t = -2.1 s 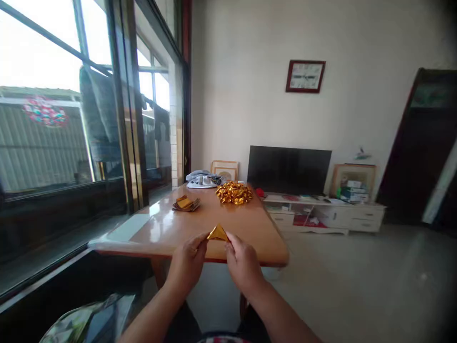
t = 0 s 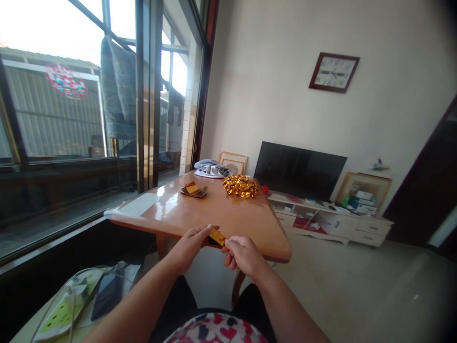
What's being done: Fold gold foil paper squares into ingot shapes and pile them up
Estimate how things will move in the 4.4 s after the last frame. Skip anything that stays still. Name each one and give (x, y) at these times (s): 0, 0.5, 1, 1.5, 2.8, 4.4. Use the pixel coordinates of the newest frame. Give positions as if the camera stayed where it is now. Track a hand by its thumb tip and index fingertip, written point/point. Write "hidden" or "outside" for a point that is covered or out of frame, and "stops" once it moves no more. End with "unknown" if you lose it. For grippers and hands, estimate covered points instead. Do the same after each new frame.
left hand: (213, 226)/(221, 228) (210, 225)/(215, 235) (210, 229)/(215, 239) (210, 224)/(222, 236) (224, 245)/(221, 239) (214, 242)/(212, 246)
right hand: (227, 241)/(223, 253) (226, 247)/(221, 240) (227, 247)/(220, 245) (226, 249)/(222, 252) (228, 247)/(223, 246) (242, 230)/(242, 232)

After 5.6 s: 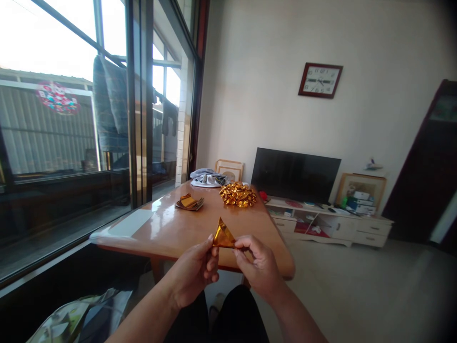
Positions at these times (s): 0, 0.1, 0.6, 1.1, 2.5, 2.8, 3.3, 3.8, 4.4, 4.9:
folded gold foil ingot: (224, 235) (224, 237) (226, 239) (229, 238) (229, 217) (228, 208) (226, 208) (228, 209) stops
right hand: (239, 253)/(235, 249) (240, 254)/(236, 250) (241, 255)/(238, 251) (243, 254)/(241, 251) (241, 219)/(235, 219) (239, 211)/(233, 210) (236, 214)/(229, 210) (234, 212)/(234, 212) stops

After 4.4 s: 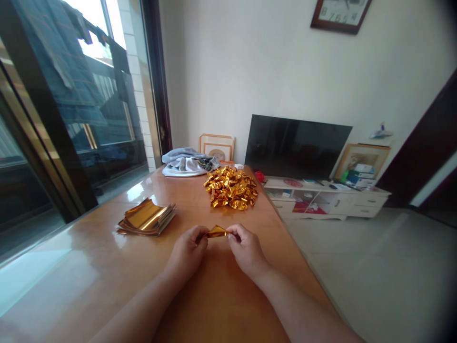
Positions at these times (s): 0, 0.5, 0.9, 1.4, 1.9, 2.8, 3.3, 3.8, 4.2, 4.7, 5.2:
folded gold foil ingot: (218, 232) (217, 233) (219, 234) (219, 236) (222, 230) (216, 227) (210, 227) (205, 221) (208, 228) (206, 220) (212, 230)
left hand: (206, 238)/(211, 235) (207, 238)/(208, 237) (206, 240)/(208, 238) (206, 242)/(209, 240) (205, 228)/(208, 232) (204, 225)/(216, 243) (199, 222)/(207, 242) (194, 220)/(200, 238) (199, 227)/(203, 241) (197, 224)/(204, 235) (206, 234)/(210, 228)
right hand: (231, 237)/(226, 236) (232, 237)/(227, 236) (231, 235)/(229, 238) (231, 237)/(229, 242) (236, 232)/(237, 239) (231, 229)/(232, 237) (225, 230)/(228, 238) (217, 222)/(220, 233) (211, 217)/(212, 225) (217, 222)/(220, 232) (228, 231)/(224, 234)

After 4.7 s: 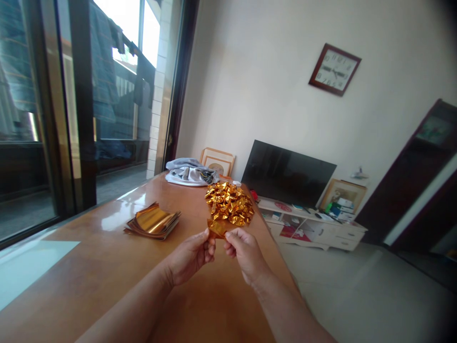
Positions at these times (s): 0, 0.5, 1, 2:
folded gold foil ingot: (218, 229) (218, 239) stops
left hand: (210, 231)/(214, 243) (215, 242)/(216, 238) (208, 247)/(217, 242) (206, 247)/(213, 239)
right hand: (228, 232)/(228, 242) (232, 242)/(228, 245) (231, 249)/(223, 243) (229, 251)/(222, 245)

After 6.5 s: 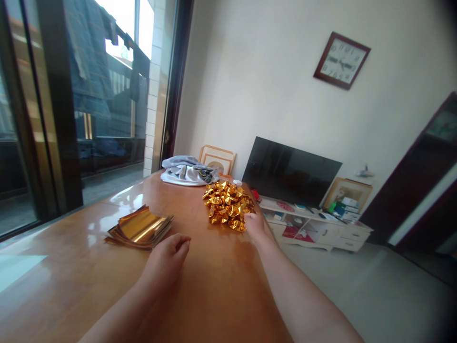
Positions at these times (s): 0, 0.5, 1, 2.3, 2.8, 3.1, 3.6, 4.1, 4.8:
gold foil square with white back: (141, 226) (141, 226) (141, 226) (139, 224) (149, 219) (188, 221) (218, 265) (226, 277) (228, 272)
left hand: (191, 242)/(192, 243) (183, 237)/(183, 235) (131, 225)/(133, 222) (141, 238)/(142, 238) (143, 229)/(142, 228) (178, 238)/(178, 235) (202, 248)/(195, 253) (215, 274)/(211, 261) (218, 296)/(220, 301)

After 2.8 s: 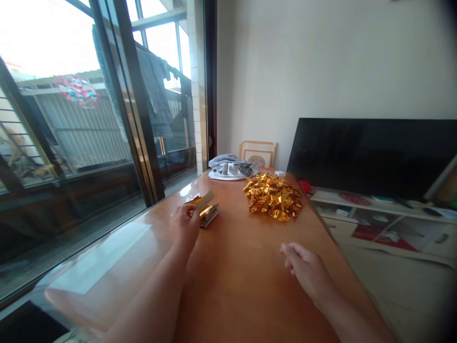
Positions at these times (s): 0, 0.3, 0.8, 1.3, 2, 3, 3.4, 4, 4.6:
gold foil square with white back: (200, 203) (226, 204) (255, 243) (265, 255) (266, 251) stops
left hand: (197, 210)/(197, 210) (220, 217)/(220, 215) (240, 227)/(235, 231) (254, 250)/(250, 240) (257, 269)/(260, 272) (254, 263)/(251, 272) (252, 261)/(244, 267) (252, 261)/(244, 264) (251, 262)/(258, 261)
right hand: (284, 244)/(282, 258) (285, 245)/(283, 251) (276, 250)/(275, 235) (281, 256)/(275, 241) (282, 255)/(278, 253) (280, 269)/(282, 280) (277, 263)/(284, 273) stops

